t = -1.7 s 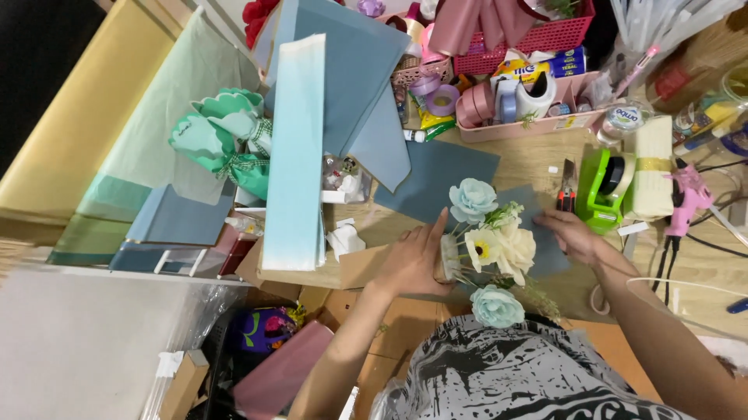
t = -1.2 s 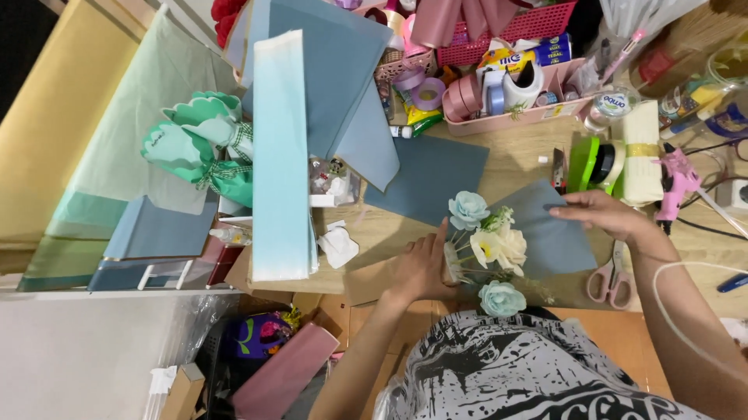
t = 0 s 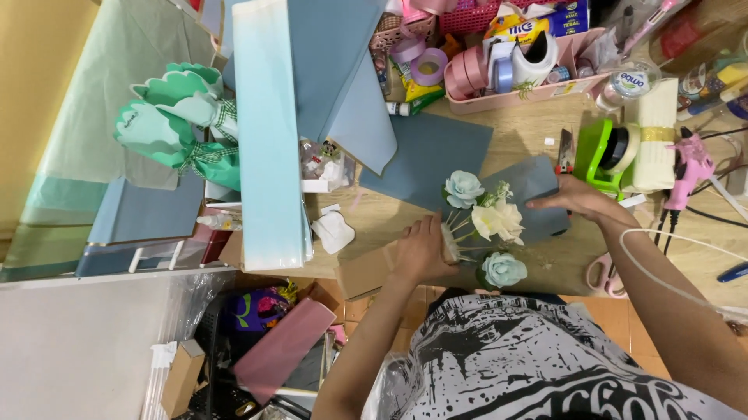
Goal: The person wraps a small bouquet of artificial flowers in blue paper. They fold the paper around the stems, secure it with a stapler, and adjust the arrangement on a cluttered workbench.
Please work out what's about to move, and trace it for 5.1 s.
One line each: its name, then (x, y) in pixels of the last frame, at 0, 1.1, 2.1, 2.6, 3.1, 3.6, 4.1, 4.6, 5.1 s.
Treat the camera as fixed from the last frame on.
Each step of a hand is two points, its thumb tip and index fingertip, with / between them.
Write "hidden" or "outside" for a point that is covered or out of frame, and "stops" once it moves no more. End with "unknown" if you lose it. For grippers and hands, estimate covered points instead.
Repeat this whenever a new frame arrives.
artificial flower bouquet in cardboard holder: (464, 234) (469, 250) (481, 255) (460, 242) (465, 221) (471, 196) (503, 169) (498, 161) (498, 159)
small gray-blue wrapping paper sheet: (526, 201) (528, 196) (534, 210) (517, 192) (520, 171) (520, 136) (526, 82) (515, 68) (511, 72)
left hand: (459, 271)/(439, 215) (478, 273)/(441, 227) (480, 291)/(453, 231) (458, 275)/(428, 218) (467, 254)/(427, 201) (486, 226)/(437, 185) (540, 188)/(456, 167) (510, 181)/(467, 163) (512, 190)/(473, 174)
right hand: (529, 207)/(529, 187) (610, 212)/(595, 217) (554, 208)/(558, 197) (519, 196)/(544, 188) (539, 131)/(547, 123) (620, 195)/(614, 198) (500, 235)/(531, 176) (503, 225)/(525, 176) (505, 222)/(525, 178)

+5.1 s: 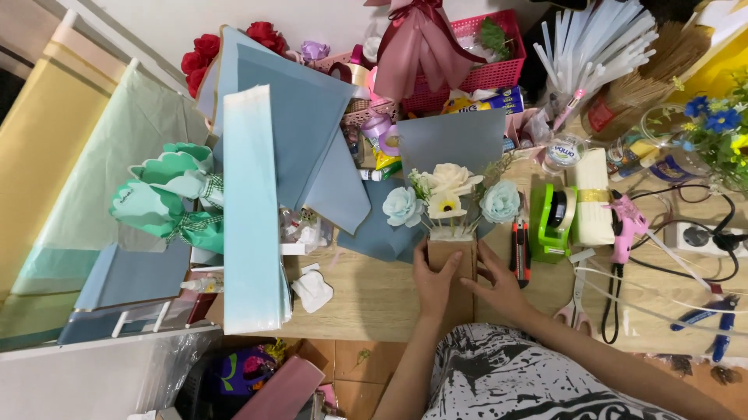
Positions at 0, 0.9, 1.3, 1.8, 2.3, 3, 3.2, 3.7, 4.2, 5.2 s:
artificial flower bouquet in cardboard holder: (450, 222) (490, 144) (510, 177) (539, 188) (555, 200) (569, 205) (561, 200) (488, 196) (501, 196) (543, 247)
small gray-blue wrapping paper sheet: (452, 149) outside (551, 28) (583, 21) (603, 49) (620, 59) (604, 50) (483, 59) (496, 58) (582, 121)
left hand: (461, 251)/(429, 235) (490, 217)/(431, 157) (514, 240)/(465, 167) (548, 250)/(497, 179) (561, 259)/(514, 195) (568, 261)/(524, 204) (558, 251)/(522, 199) (500, 237)/(450, 194) (506, 242)/(463, 192) (500, 284)/(481, 218)
right hand: (461, 279)/(477, 237) (493, 224)/(537, 164) (510, 242)/(549, 188) (535, 251)/(574, 205) (547, 258)/(591, 216) (555, 265)/(604, 225) (550, 256)/(600, 215) (502, 250)/(529, 196) (518, 245)/(540, 199) (541, 187)/(524, 186)

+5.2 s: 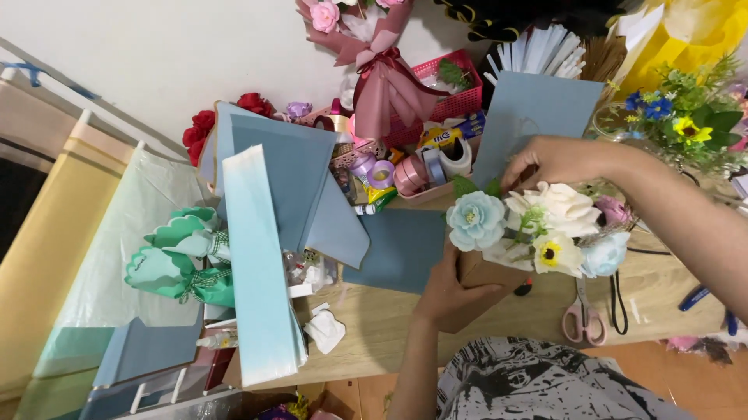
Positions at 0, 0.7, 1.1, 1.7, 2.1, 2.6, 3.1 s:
artificial flower bouquet in cardboard holder: (528, 245) (533, 247) (537, 251) (542, 257) (541, 261) (526, 250) (479, 237)
small gray-blue wrapping paper sheet: (535, 128) (542, 130) (547, 131) (550, 142) (545, 148) (522, 138) (445, 129)
left hand: (496, 286)/(468, 228) (502, 290)/(481, 249) (507, 292)/(486, 254) (510, 298)/(487, 252) (511, 304)/(488, 257) (507, 289)/(479, 243) (486, 281)/(443, 239)
right hand: (515, 191)/(501, 193) (520, 195)/(506, 194) (529, 199)/(513, 197) (536, 207)/(518, 214) (528, 216)/(523, 225) (516, 176)/(507, 176) (515, 291)/(544, 250)

